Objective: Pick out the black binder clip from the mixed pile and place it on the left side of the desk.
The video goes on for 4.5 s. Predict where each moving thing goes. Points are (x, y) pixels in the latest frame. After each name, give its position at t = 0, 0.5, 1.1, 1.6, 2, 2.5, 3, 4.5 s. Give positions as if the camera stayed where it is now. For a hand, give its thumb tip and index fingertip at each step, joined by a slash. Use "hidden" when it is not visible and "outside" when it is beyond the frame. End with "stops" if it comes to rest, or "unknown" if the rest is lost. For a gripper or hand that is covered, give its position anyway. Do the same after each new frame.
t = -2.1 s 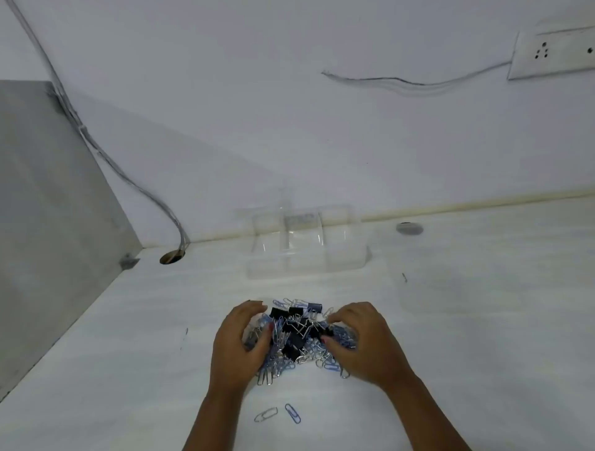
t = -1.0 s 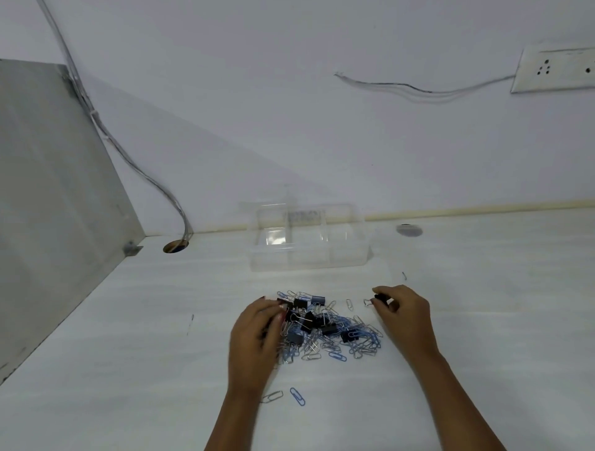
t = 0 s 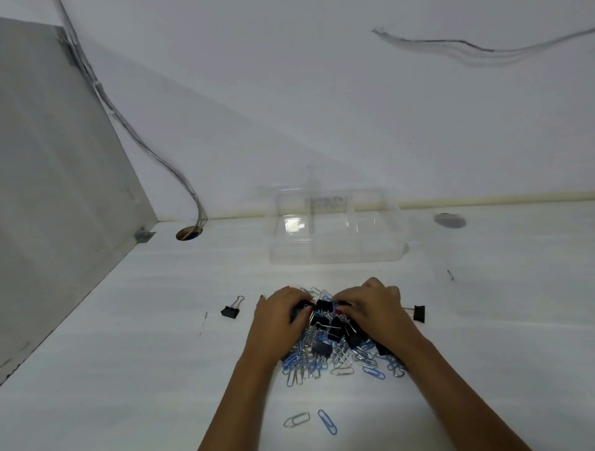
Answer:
black binder clip: (299, 306) (286, 303) (264, 274) (272, 280) (293, 311) (297, 320) (225, 300) (198, 337)
black binder clip: hidden (318, 326) (318, 326) (318, 326) (318, 326) (315, 318) (236, 290) (228, 295)
black binder clip: hidden hidden hidden (347, 331) (347, 332) (342, 327) (385, 286) (391, 279)
black binder clip: (343, 305) (380, 295) (377, 308) (388, 328) (397, 315) (409, 300) (420, 288) hidden
black binder clip: hidden (338, 329) (347, 306) (371, 301) (379, 315) (368, 322) hidden hidden
black binder clip: (324, 305) (324, 305) (324, 305) (324, 305) (324, 305) (324, 305) (324, 305) (409, 316)
left hand: (311, 305)/(313, 301) (302, 303)/(292, 279) (268, 277)/(268, 264) (273, 279)/(277, 261) (303, 297)/(316, 289) (325, 319)/(320, 309) (234, 288)/(232, 291) (275, 339)/(279, 326)
right hand: (337, 303)/(331, 290) (378, 287)/(375, 271) (338, 311)/(339, 303) (370, 279)/(351, 289) (347, 330)/(351, 319) (346, 318)/(338, 311) (403, 285)/(399, 290) (401, 316)/(391, 302)

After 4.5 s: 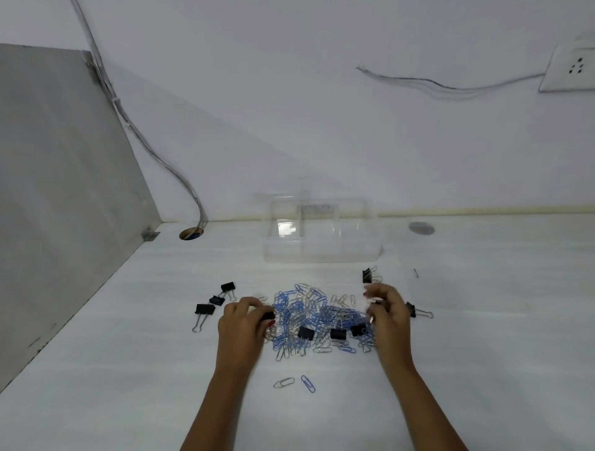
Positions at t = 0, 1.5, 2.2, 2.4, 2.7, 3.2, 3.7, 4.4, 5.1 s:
black binder clip: (268, 316) hidden (287, 318) (228, 305) (205, 317) (204, 306) stops
black binder clip: (306, 333) (306, 333) (306, 333) (306, 333) (306, 333) (306, 333) (306, 333) (301, 327) (188, 331)
black binder clip: (338, 334) (341, 333) (263, 303) (242, 295) (232, 302) (215, 315) stops
black binder clip: (377, 303) hidden hidden hidden hidden hidden hidden (410, 309) (410, 309)
black binder clip: (359, 329) (404, 333) (410, 349) (412, 351) (375, 325) (325, 289) (345, 287) (373, 284) (373, 284)
left hand: (268, 323)/(272, 312) (360, 325)/(334, 325) (299, 299)/(305, 314) (239, 292)/(243, 296) (226, 312)/(214, 301) (178, 308)/(177, 297) (241, 314)/(243, 303) (315, 328)/(313, 329) (249, 308)/(247, 292)
right hand: (371, 303)/(362, 291) (400, 303)/(407, 303) (425, 316)/(397, 304) (427, 319)/(403, 305) (375, 296)/(368, 284) (310, 289)/(318, 281) (375, 280)/(387, 259) (413, 338)/(400, 327) (334, 320)/(332, 297)

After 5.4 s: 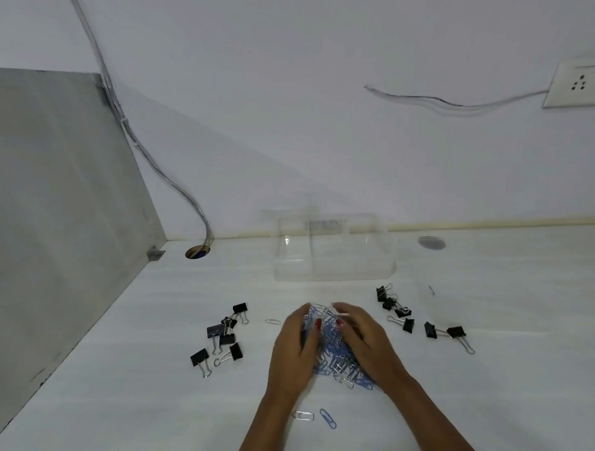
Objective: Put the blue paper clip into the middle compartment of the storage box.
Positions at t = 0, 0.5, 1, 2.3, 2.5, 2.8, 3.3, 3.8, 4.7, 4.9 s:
bunch of blue and silver paper clips: hidden hidden (324, 342) (324, 341) (329, 333) (335, 266) (328, 280) (328, 280) (328, 280) hidden
bunch of blue and silver paper clips: hidden hidden hidden hidden (301, 359) (301, 359) (301, 359) (299, 354) (328, 259) (329, 279)
left hand: (319, 320)/(316, 302) (296, 299)/(301, 286) (280, 298)/(290, 292) (303, 286)/(300, 258) (292, 286)/(290, 257) (291, 310)/(292, 298) (292, 311)/(294, 302) (284, 308)/(292, 302) (312, 309)/(309, 297) (301, 301)/(303, 291)
right hand: (336, 321)/(328, 304) (343, 308)/(332, 292) (323, 315)/(315, 298) (329, 344)/(314, 335) (332, 324)/(323, 315) (333, 266)/(332, 258) (336, 256)/(330, 251) (290, 357)/(286, 328) (327, 250)/(328, 248) (317, 261)/(327, 256)

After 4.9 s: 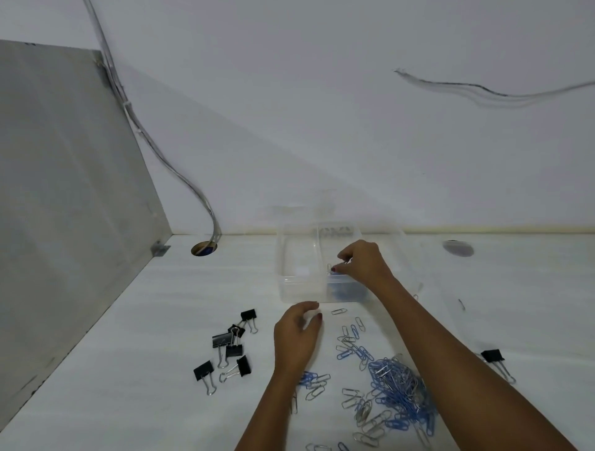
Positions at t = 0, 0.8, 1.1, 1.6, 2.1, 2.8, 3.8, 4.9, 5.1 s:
bunch of blue and silver paper clips: (400, 389) (400, 389) (387, 380) (328, 382) (371, 290) (345, 282) (345, 282) hidden hidden
small bunch of paper clips: hidden hidden hidden hidden (358, 357) (358, 357) (350, 393) (362, 361) (364, 356)
left hand: (317, 312)/(318, 301) (325, 309)/(328, 298) (364, 357)/(363, 339) (320, 335)/(327, 322) (340, 342)/(330, 320) (335, 343)/(331, 323) outside/(328, 357) (307, 344)/(315, 328) (335, 348)/(335, 324)
right hand: (335, 267)/(345, 261) (339, 352)/(327, 337) (373, 394)/(371, 345) (329, 379)/(319, 366) (358, 266)/(348, 263) (366, 267)/(360, 261) outside/(340, 352) (333, 393)/(319, 382) (365, 368)/(351, 349)

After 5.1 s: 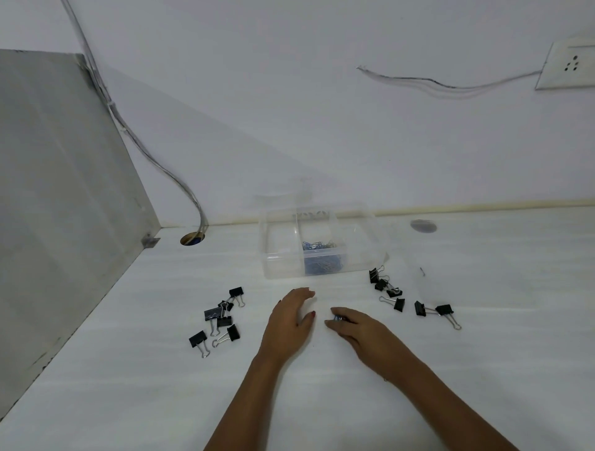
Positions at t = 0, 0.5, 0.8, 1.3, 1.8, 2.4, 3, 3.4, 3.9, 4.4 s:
small bunch of paper clips: (338, 318) (344, 284) (327, 226) (320, 254) hidden hidden hidden hidden hidden hidden
small bunch of paper clips: (356, 331) (356, 331) (356, 331) (356, 331) (358, 340) (359, 350) (331, 236) (318, 253) hidden hidden
left hand: (312, 312)/(313, 293) (322, 306)/(317, 289) (321, 306)/(318, 289) (319, 305)/(316, 290) (316, 304)/(317, 292) (312, 308)/(316, 293) (314, 306)/(319, 297) (315, 305)/(317, 294) (405, 371)/(379, 315) (371, 327)/(371, 318)
right hand: (338, 326)/(326, 313) (336, 283)/(334, 275) (319, 226)/(317, 223) (348, 295)/(357, 280) (320, 305)/(322, 288) (367, 346)/(346, 340) (329, 239)/(331, 232) (331, 239)/(328, 237) (370, 346)/(374, 327) (396, 314)/(394, 308)

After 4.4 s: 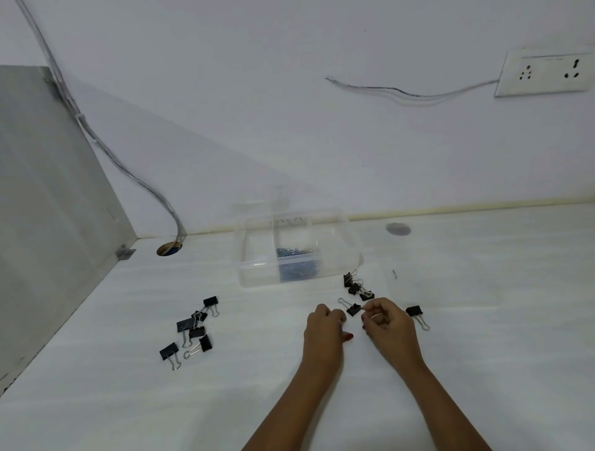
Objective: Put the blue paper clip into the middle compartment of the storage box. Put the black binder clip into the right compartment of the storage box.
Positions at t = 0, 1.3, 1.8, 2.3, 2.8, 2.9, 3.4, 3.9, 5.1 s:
black binder clip: (414, 312) (414, 312) (414, 312) (414, 312) (414, 312) (414, 312) (414, 312) (414, 312) (403, 306)
blue paper clip: hidden (323, 344) (321, 345) (326, 342) (324, 351) (324, 351) (320, 345) (303, 244) hidden
left hand: (343, 332)/(343, 322) (308, 251)/(308, 248) (327, 354)/(324, 336) (322, 332)/(317, 333) (315, 348)/(315, 342) (313, 349)/(314, 339) (317, 345)/(320, 344) (301, 242)/(301, 242) (309, 328)/(310, 310)
right hand: (367, 318)/(364, 312) (355, 317)/(349, 312) (355, 318)/(352, 314) (355, 317)/(351, 313) (352, 323)/(347, 315) (353, 321)/(348, 315) (353, 323)/(345, 318) (348, 320)/(339, 316) (410, 293)/(399, 297)

